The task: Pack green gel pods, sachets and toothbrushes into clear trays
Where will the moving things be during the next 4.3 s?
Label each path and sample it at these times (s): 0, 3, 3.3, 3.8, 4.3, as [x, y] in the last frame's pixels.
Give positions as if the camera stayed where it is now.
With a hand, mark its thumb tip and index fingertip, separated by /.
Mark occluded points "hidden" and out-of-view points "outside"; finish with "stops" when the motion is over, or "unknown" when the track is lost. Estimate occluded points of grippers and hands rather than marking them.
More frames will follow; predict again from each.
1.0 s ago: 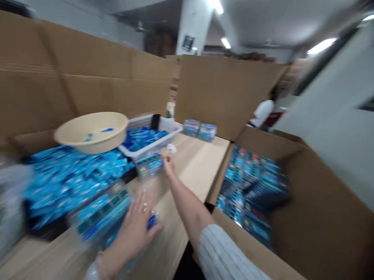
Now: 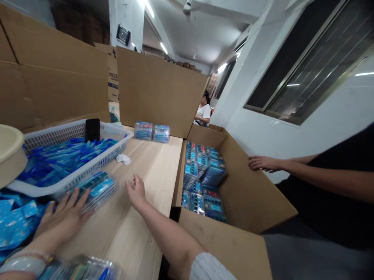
right hand: [127, 183]/[134, 175] [132, 261]/[126, 245] [142, 247]/[140, 232] [115, 236]/[108, 224] [76, 226]/[70, 224]

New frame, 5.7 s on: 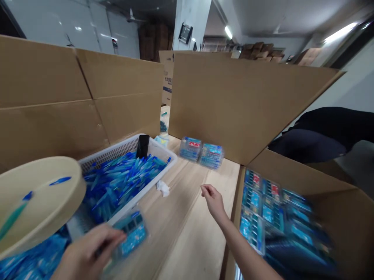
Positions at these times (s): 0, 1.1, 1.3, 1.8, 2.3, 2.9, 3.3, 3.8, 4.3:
stack of finished packs with red label: [191, 149] [182, 150] [172, 149] [172, 149] [172, 149] hidden hidden hidden hidden
stack of finished blue packs: [212, 156] [200, 155] [190, 157] stops
left hand: [124, 245]/[122, 251] [187, 144]/[178, 142] [179, 143]/[169, 141] unknown
right hand: [203, 187]/[201, 187] [206, 152]/[206, 154] [196, 150]/[197, 154] unknown

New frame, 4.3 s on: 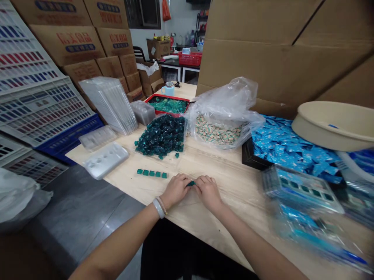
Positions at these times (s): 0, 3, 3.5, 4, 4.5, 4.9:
green gel pod: [192, 184] [237, 215] [207, 181] [208, 184] stops
right hand: [195, 185]/[193, 184] [232, 219]/[228, 209] [211, 184]/[206, 182] [211, 185]/[207, 185] [210, 185]/[205, 184] [208, 187]/[206, 188]

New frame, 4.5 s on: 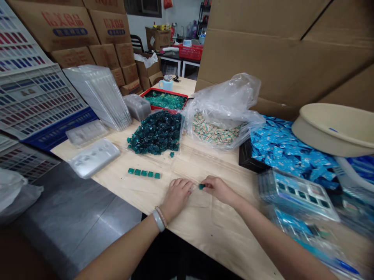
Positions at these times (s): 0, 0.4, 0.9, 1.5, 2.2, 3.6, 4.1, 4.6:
green gel pod: hidden hidden [162, 156] [198, 167] [197, 187] hidden [198, 185] [198, 185]
green gel pod: hidden hidden hidden hidden hidden [178, 150] [243, 205] [220, 199]
left hand: [191, 191]/[195, 184] [190, 192]/[194, 183] [164, 156]/[164, 157] [195, 164]/[199, 168] [184, 182]/[187, 174] [160, 126]/[161, 124] [172, 138]/[170, 136] [164, 128]/[162, 121]
right hand: [204, 187]/[200, 186] [203, 189]/[200, 190] [192, 175]/[189, 170] [197, 172]/[193, 166] [196, 190]/[193, 182] [180, 150]/[179, 145] [245, 208]/[240, 197] [227, 203]/[218, 197]

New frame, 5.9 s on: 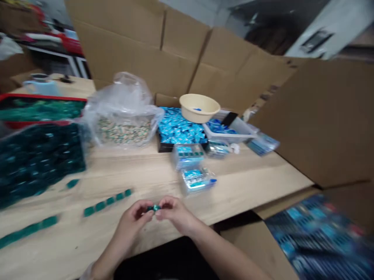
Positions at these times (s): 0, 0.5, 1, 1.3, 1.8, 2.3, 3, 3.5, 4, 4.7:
green gel pod: [156, 208] [171, 202] [169, 205] [160, 219] [158, 201] [158, 197] stops
green gel pod: [148, 208] [147, 212] [146, 215] [154, 231] [151, 215] [144, 217] [139, 222] [149, 229] [118, 229] [108, 212]
clear plastic tray: hidden hidden hidden [163, 207] [163, 207] [163, 207] [166, 207] [167, 201] [165, 198] [165, 198]
right hand: [157, 215]/[162, 209] [180, 202]/[176, 201] [181, 204]/[178, 206] [162, 216]/[164, 222] [159, 203]/[156, 202] [160, 224]/[154, 222] [155, 226]/[155, 231] [154, 221]/[159, 222] [122, 163]/[125, 167] [102, 155]/[94, 155]

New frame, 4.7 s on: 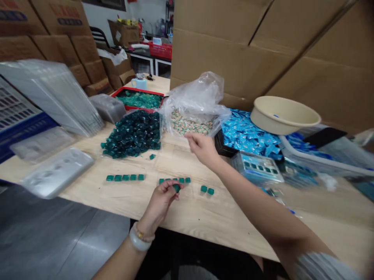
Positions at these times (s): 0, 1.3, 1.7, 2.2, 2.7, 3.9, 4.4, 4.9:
green gel pod: [176, 187] [218, 196] [218, 196] [218, 196] [218, 196] [218, 196] hidden hidden
green gel pod: hidden hidden hidden hidden hidden [161, 152] [208, 179] [214, 188]
green gel pod: hidden hidden hidden hidden hidden [155, 152] [188, 176] hidden
left hand: [181, 187]/[181, 183] [233, 224]/[233, 226] [231, 223]/[231, 226] [179, 178]/[180, 177] [154, 141]/[156, 139] [155, 152]/[155, 147] [190, 177]/[195, 172] [214, 191]/[217, 190]
right hand: [187, 141]/[180, 139] [243, 232]/[233, 224] [249, 229]/[252, 235] [195, 145]/[195, 155] [154, 120]/[150, 117] [162, 153]/[161, 154] [208, 180]/[206, 177] [217, 193]/[213, 186]

